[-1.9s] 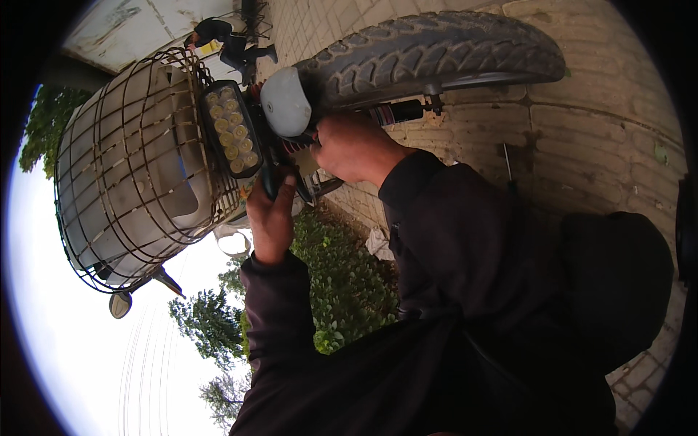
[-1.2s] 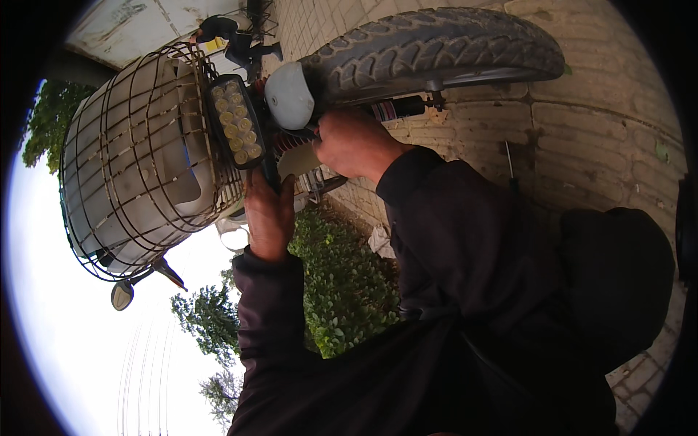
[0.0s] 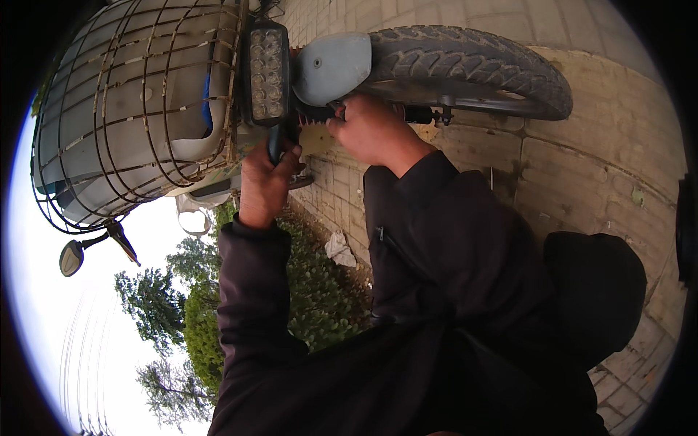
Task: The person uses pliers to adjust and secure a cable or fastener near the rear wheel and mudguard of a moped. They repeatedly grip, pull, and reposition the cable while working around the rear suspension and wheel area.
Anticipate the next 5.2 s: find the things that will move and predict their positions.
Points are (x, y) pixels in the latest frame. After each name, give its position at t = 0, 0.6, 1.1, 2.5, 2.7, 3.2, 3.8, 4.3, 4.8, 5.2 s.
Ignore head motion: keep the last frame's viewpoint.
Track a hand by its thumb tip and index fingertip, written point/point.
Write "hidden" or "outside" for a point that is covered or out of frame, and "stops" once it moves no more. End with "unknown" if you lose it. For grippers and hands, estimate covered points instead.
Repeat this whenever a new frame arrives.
teal-handled combination pliers: (279, 137) (265, 142) (264, 144) (297, 131) (302, 129) (296, 129) (379, 160) (374, 124) (477, 94) (470, 100)
red and black needle-nose pliers: (336, 109) (328, 112) (326, 113) (365, 104) (367, 103) (379, 105) (408, 86) (390, 113) (417, 82) (437, 61)
left hand: (296, 151)/(292, 145) (282, 145)/(267, 141) (284, 156)/(272, 153) (306, 148)/(294, 147) (317, 147)/(306, 150) (309, 148)/(307, 154) (369, 184)/(364, 182) (374, 160)/(370, 154) (308, 75)/(313, 66) (320, 58)/(315, 48)
right hand: (327, 127)/(343, 125) (326, 126)/(339, 128) (334, 130)/(334, 131) (344, 119)/(360, 127) (348, 113)/(364, 126) (362, 102)/(374, 112) (390, 70)/(392, 79) (368, 109)/(368, 79) (477, 15)/(470, 31) (462, 28)/(457, 39)

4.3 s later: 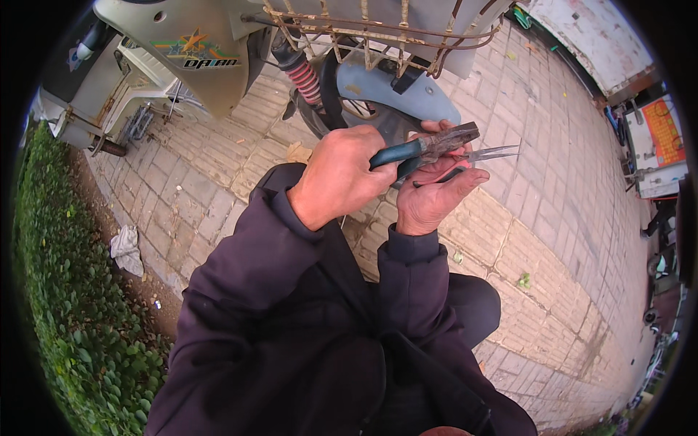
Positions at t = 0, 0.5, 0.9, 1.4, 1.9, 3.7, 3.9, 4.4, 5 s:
teal-handled combination pliers: (420, 149) (460, 172) (449, 171) (433, 162) (433, 155) (436, 162) (401, 160) (309, 133) (330, 114)
red and black needle-nose pliers: (464, 160) (470, 155) (475, 152) (479, 149) (480, 144) (480, 140) (446, 126) (377, 151) (378, 135)
left hand: (389, 168)/(380, 161) (381, 72)/(379, 68) (380, 67)/(382, 58) (404, 95)/(391, 85) (398, 91)/(385, 84) (414, 215)/(400, 197) (397, 214)/(396, 210) (315, 176)/(317, 161) (342, 150)/(343, 135)
right hand: (480, 158)/(444, 129) (501, 153)/(487, 151) (485, 147)/(472, 145) (464, 136)/(456, 127) (456, 130)/(451, 126) (458, 135)/(448, 133) (415, 131)/(405, 128) (365, 147)/(357, 162) (370, 142)/(359, 134)

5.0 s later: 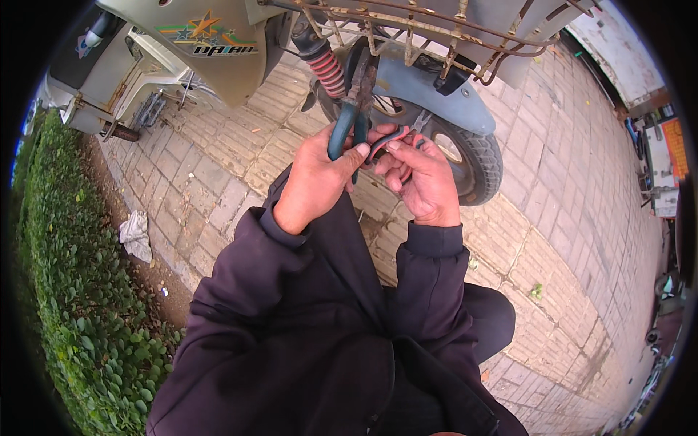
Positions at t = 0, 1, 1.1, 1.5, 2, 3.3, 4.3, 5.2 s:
teal-handled combination pliers: (353, 109) (332, 100) (333, 93) (310, 104) (298, 110) (300, 108) (384, 58) (356, 97)
red and black needle-nose pliers: (404, 135) (389, 123) (385, 121) (369, 115) (341, 113) (346, 109) (346, 98) (340, 89)
left hand: (364, 149)/(366, 132) (338, 133)/(336, 119) (334, 131)/(334, 118) (315, 132)/(314, 118) (305, 133)/(305, 131) (307, 131)/(303, 133) (382, 70)/(367, 53) (376, 97)/(354, 84)
right hand: (395, 142)/(383, 132) (380, 129)/(370, 134) (375, 128)/(366, 133) (362, 122)/(357, 119) (342, 113)/(335, 116) (343, 110)/(332, 117) (345, 110)/(340, 111) (335, 112)/(329, 112)

